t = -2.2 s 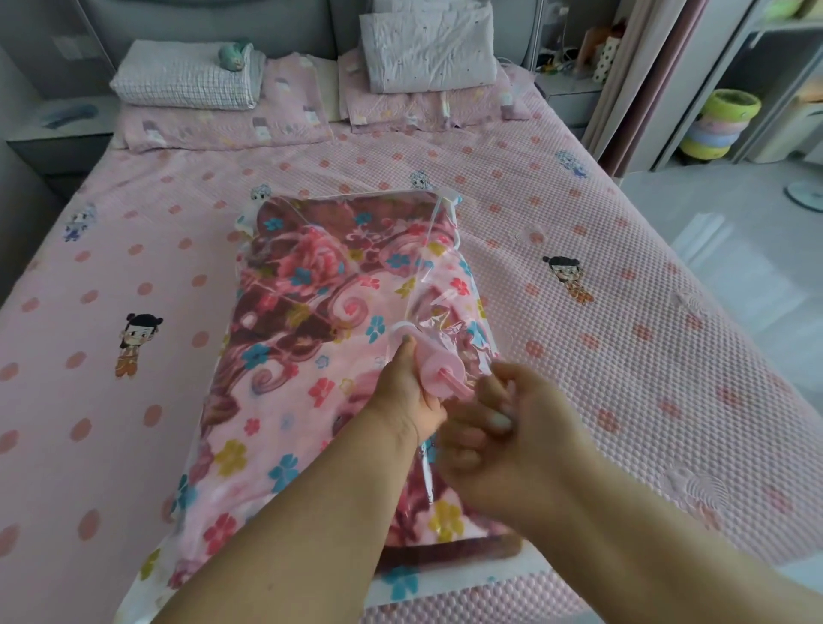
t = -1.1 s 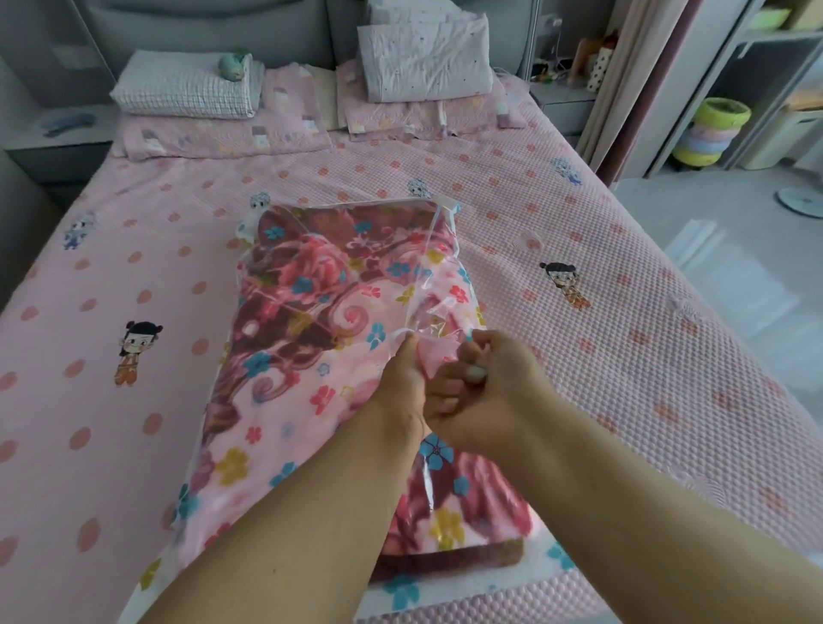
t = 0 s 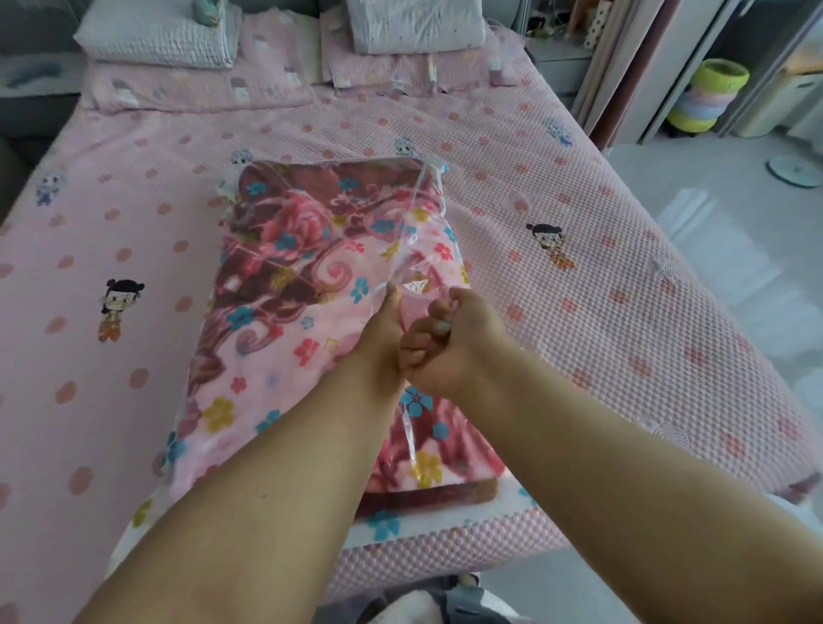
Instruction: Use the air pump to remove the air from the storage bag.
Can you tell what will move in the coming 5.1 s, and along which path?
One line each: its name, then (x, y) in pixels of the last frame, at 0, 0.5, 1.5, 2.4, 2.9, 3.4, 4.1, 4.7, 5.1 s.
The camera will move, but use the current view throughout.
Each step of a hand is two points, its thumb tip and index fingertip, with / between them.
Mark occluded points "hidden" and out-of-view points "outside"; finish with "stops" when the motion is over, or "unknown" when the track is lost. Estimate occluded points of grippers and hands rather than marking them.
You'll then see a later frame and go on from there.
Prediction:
pink hand air pump: (415, 310) (423, 328) (418, 308) (438, 348) (423, 358) (426, 332) (430, 343) stops
left hand: (401, 286)/(419, 318) (399, 290)/(432, 316) (397, 295)/(441, 328) (410, 311)/(444, 335) (394, 313)/(419, 330) (404, 311)/(444, 336) (409, 317)/(433, 337) (411, 318)/(427, 340) (408, 315)/(424, 333)
right hand: (467, 283)/(480, 327) (503, 305)/(512, 373) (497, 278)/(485, 328) (514, 339)/(522, 405) (504, 365)/(501, 439) (487, 316)/(475, 363) (502, 327)/(495, 383) (513, 338)/(518, 409) (517, 338)/(523, 416)

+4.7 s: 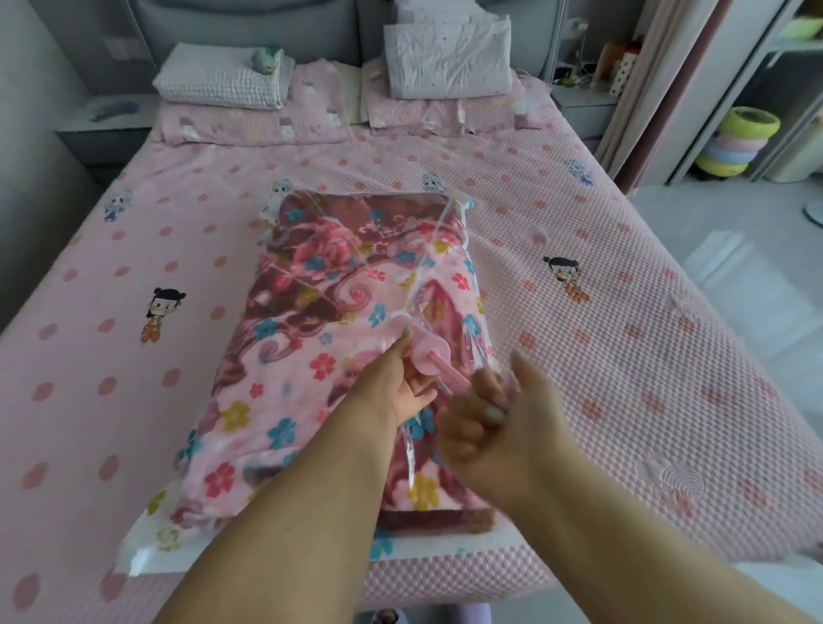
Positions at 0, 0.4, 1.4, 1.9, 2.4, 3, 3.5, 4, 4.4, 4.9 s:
pink hand air pump: (430, 355) (426, 353) (425, 339) (428, 353) (426, 357) (422, 346) (433, 359) (435, 355) (432, 354) (429, 347)
right hand: (501, 346)/(499, 406) (504, 346)/(502, 412) (480, 309)/(469, 354) (484, 334)/(478, 389) (495, 349)/(484, 403) (486, 318)/(470, 370) (502, 348)/(492, 401) (501, 341)/(487, 388) (492, 341)/(478, 383) (485, 326)/(470, 367)

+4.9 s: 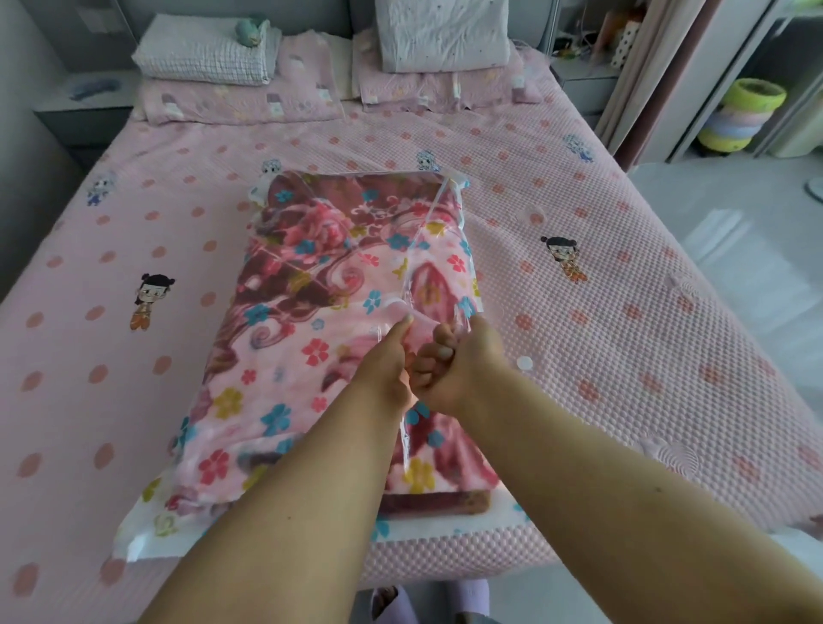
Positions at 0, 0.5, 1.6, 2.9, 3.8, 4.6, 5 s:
left hand: (412, 318)/(437, 342) (410, 317)/(430, 338) (408, 312)/(433, 331) (405, 314)/(418, 330) stops
right hand: (479, 309)/(463, 352) (481, 309)/(472, 366) (469, 304)/(454, 348) (474, 320)/(468, 382) (473, 318)/(459, 369) (467, 315)/(454, 361) (475, 315)/(459, 370)

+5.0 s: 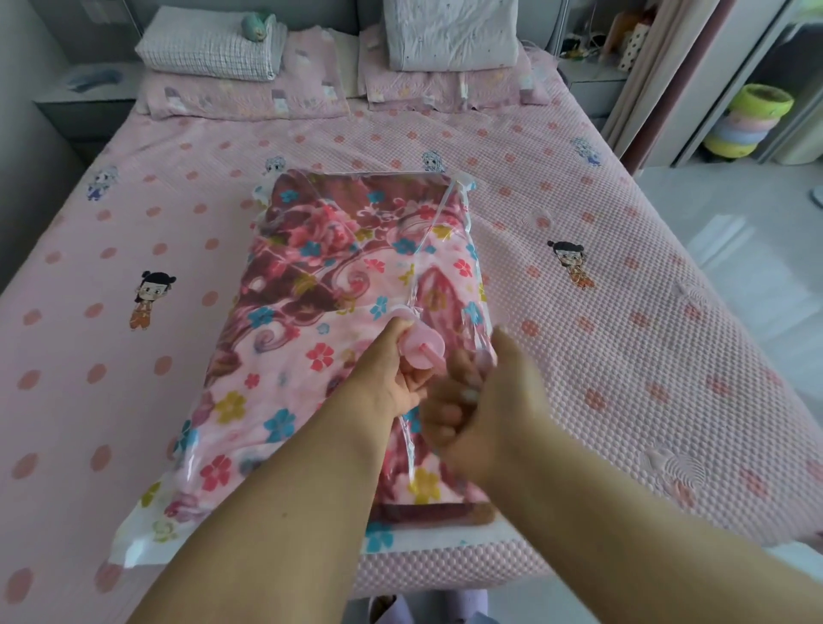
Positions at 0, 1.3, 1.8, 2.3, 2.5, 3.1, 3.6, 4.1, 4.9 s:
pink hand air pump: (422, 346) (436, 340) (434, 348) (432, 352) (429, 343) (435, 346) (433, 332) (433, 346) (436, 340)
left hand: (418, 324)/(427, 339) (423, 311)/(455, 350) (424, 311)/(449, 345) (422, 313)/(442, 348) (418, 313)/(451, 355) (423, 310)/(442, 340) (422, 313)/(447, 342) (423, 312)/(441, 343) (425, 308)/(447, 336)
right hand: (492, 328)/(478, 388) (509, 312)/(488, 363) (498, 348)/(495, 391) (510, 352)/(502, 400) (491, 333)/(476, 379) (516, 338)/(499, 379) (496, 312)/(475, 352) (498, 323)/(488, 375) (501, 311)/(491, 364)

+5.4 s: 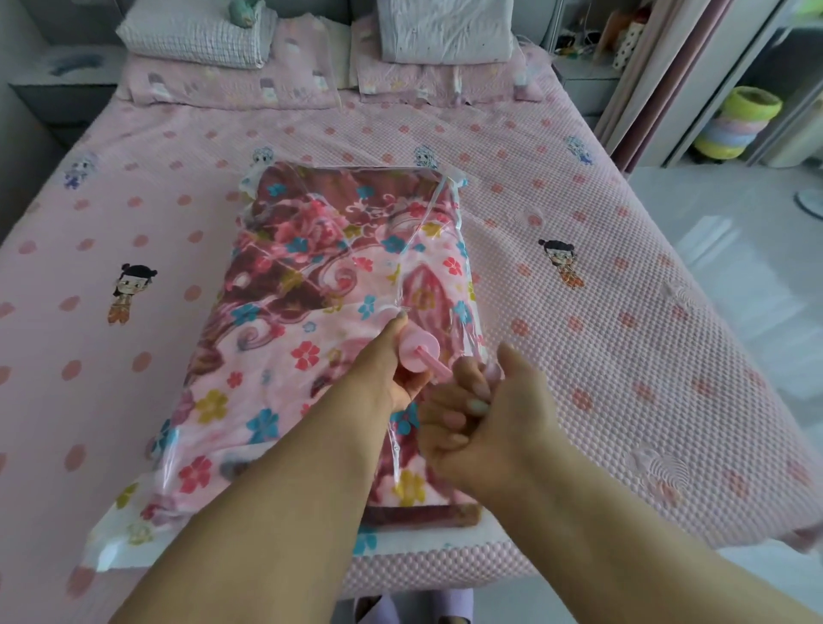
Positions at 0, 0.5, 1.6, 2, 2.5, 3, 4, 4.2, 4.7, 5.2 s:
pink hand air pump: (418, 350) (422, 338) (424, 341) (426, 339) (418, 338) (413, 358) (404, 343) (400, 362) (410, 356) (412, 341)
left hand: (409, 310)/(427, 344) (415, 314)/(437, 349) (412, 311)/(439, 340) (416, 307)/(441, 336) (415, 318)/(438, 346) (407, 317)/(418, 346) (406, 316)/(426, 353) (398, 321)/(407, 348) (404, 321)/(416, 350) (412, 317)/(437, 352)
right hand: (495, 342)/(484, 397) (480, 322)/(458, 359) (490, 322)/(476, 367) (485, 316)/(473, 359) (481, 315)/(472, 367) (485, 362)/(480, 430) (453, 331)/(434, 370) (465, 363)/(449, 427) (478, 349)/(458, 398) (471, 322)/(447, 364)

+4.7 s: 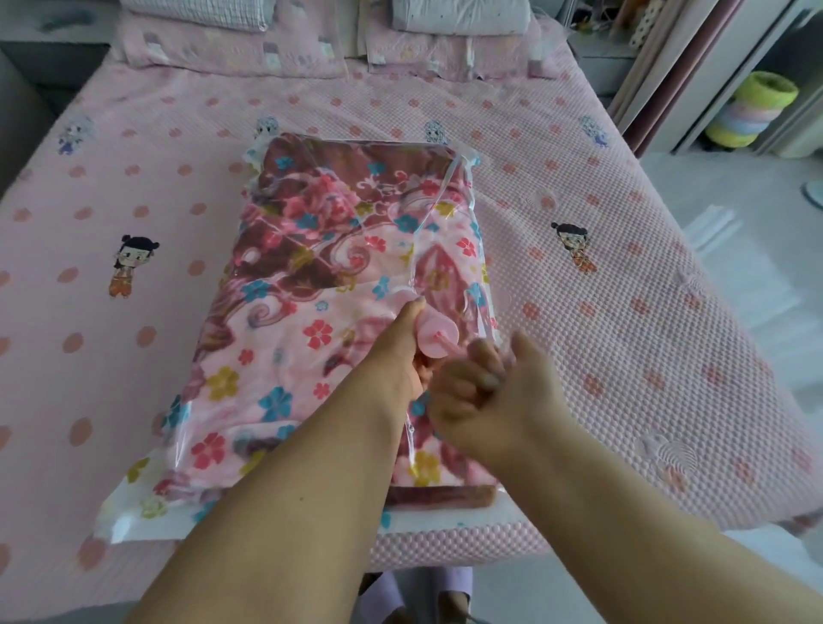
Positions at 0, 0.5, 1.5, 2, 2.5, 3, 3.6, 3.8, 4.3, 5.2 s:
pink hand air pump: (437, 335) (441, 320) (449, 351) (459, 331) (454, 335) (454, 344) (451, 327) (450, 341) (450, 334) (445, 327)
left hand: (428, 299)/(440, 330) (437, 296)/(468, 331) (433, 303)/(441, 333) (441, 294)/(469, 327) (439, 298)/(466, 336) (434, 303)/(444, 330) (440, 300)/(468, 338) (433, 303)/(441, 328) (436, 298)/(449, 327) (434, 299)/(462, 344)
right hand: (512, 329)/(496, 379) (502, 301)/(482, 344) (545, 364)/(543, 430) (534, 314)/(521, 362) (528, 317)/(519, 372) (533, 354)/(538, 417) (512, 308)/(499, 358) (538, 347)/(540, 417) (537, 327)/(526, 381) (506, 306)/(492, 351)

